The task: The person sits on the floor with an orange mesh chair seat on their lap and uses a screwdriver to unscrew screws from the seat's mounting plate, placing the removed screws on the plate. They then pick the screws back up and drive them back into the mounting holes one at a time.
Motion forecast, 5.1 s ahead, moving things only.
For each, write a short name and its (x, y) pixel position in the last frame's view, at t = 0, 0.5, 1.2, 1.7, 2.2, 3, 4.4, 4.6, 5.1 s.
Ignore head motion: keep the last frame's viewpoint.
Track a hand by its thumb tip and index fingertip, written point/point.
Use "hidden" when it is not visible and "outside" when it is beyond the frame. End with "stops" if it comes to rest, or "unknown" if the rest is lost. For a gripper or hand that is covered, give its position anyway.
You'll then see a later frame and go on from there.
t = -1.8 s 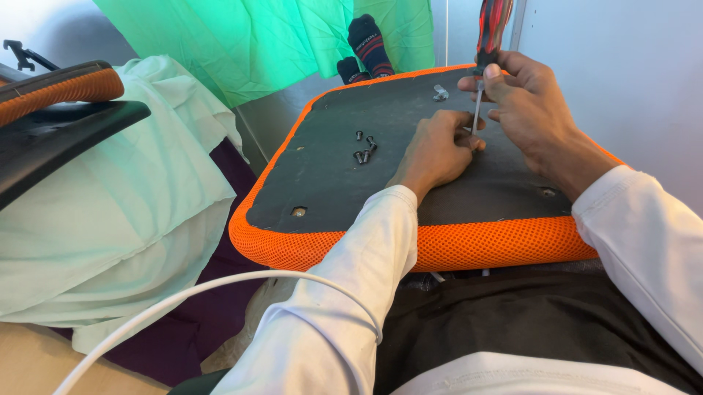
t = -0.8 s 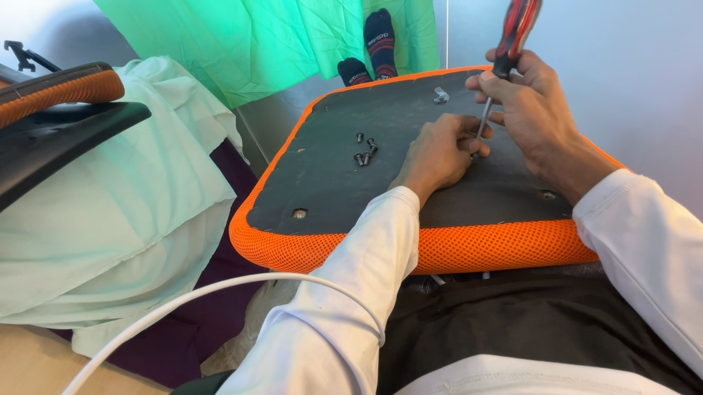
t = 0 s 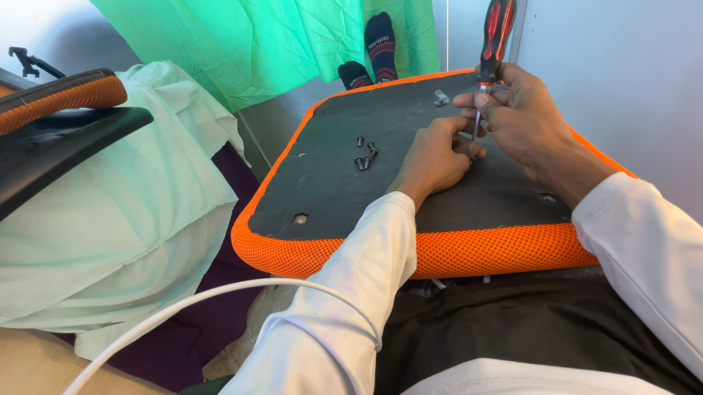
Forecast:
red and black screwdriver: (489, 68) (489, 71) (478, 71) (492, 71) (494, 69) (498, 66) (467, 70) (473, 66) (485, 63)
left hand: (468, 152)/(482, 135) (480, 153)/(476, 141) (481, 151)/(474, 145) (481, 149)/(483, 126) (480, 150)/(477, 121) (480, 152)/(480, 134) (480, 145)/(472, 139) (481, 145)/(468, 132) (481, 143)/(477, 132)
right hand: (478, 97)/(476, 74) (474, 105)/(485, 79) (460, 113)/(494, 76) (469, 89)/(490, 67) (476, 80)/(484, 74) (492, 70)/(482, 75) (459, 90)/(471, 76) (459, 76)/(463, 69) (469, 78)/(472, 71)

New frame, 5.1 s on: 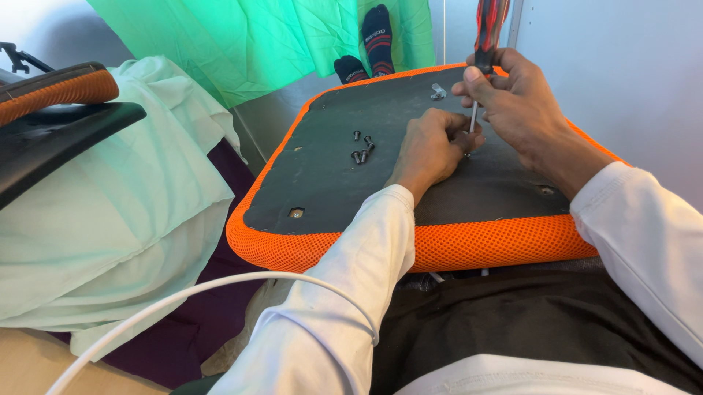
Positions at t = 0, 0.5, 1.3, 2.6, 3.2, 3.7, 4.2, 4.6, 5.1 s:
red and black screwdriver: (483, 58) (466, 61) (492, 64) (483, 63) (477, 64) (481, 63) stops
right hand: (467, 74)/(470, 66) (465, 82)/(474, 66) (465, 80)/(471, 67) (471, 87)/(488, 69) (466, 93)/(483, 71) (468, 92)/(483, 71) (467, 93)/(483, 69) (467, 94)/(482, 62) (469, 95)/(480, 64)

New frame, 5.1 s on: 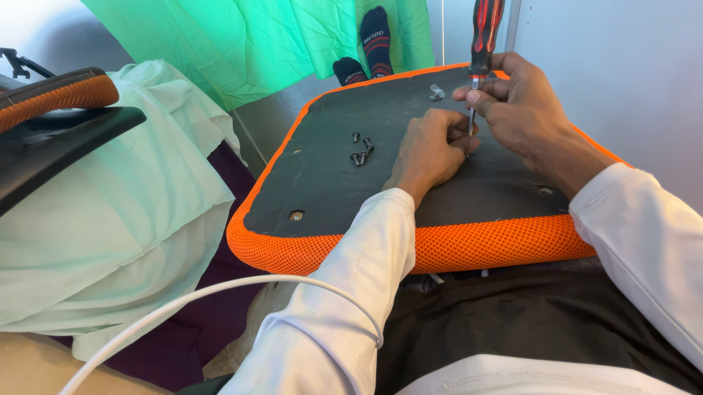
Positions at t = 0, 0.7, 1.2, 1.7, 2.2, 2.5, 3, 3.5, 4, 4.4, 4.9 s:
right hand: (466, 94)/(477, 63) (466, 100)/(492, 68) (462, 100)/(482, 71) (456, 102)/(478, 66) (464, 94)/(484, 64) (462, 102)/(479, 74) (464, 103)/(485, 75) (467, 102)/(491, 69) (463, 103)/(487, 71) (467, 102)/(490, 69) (468, 102)/(482, 71)

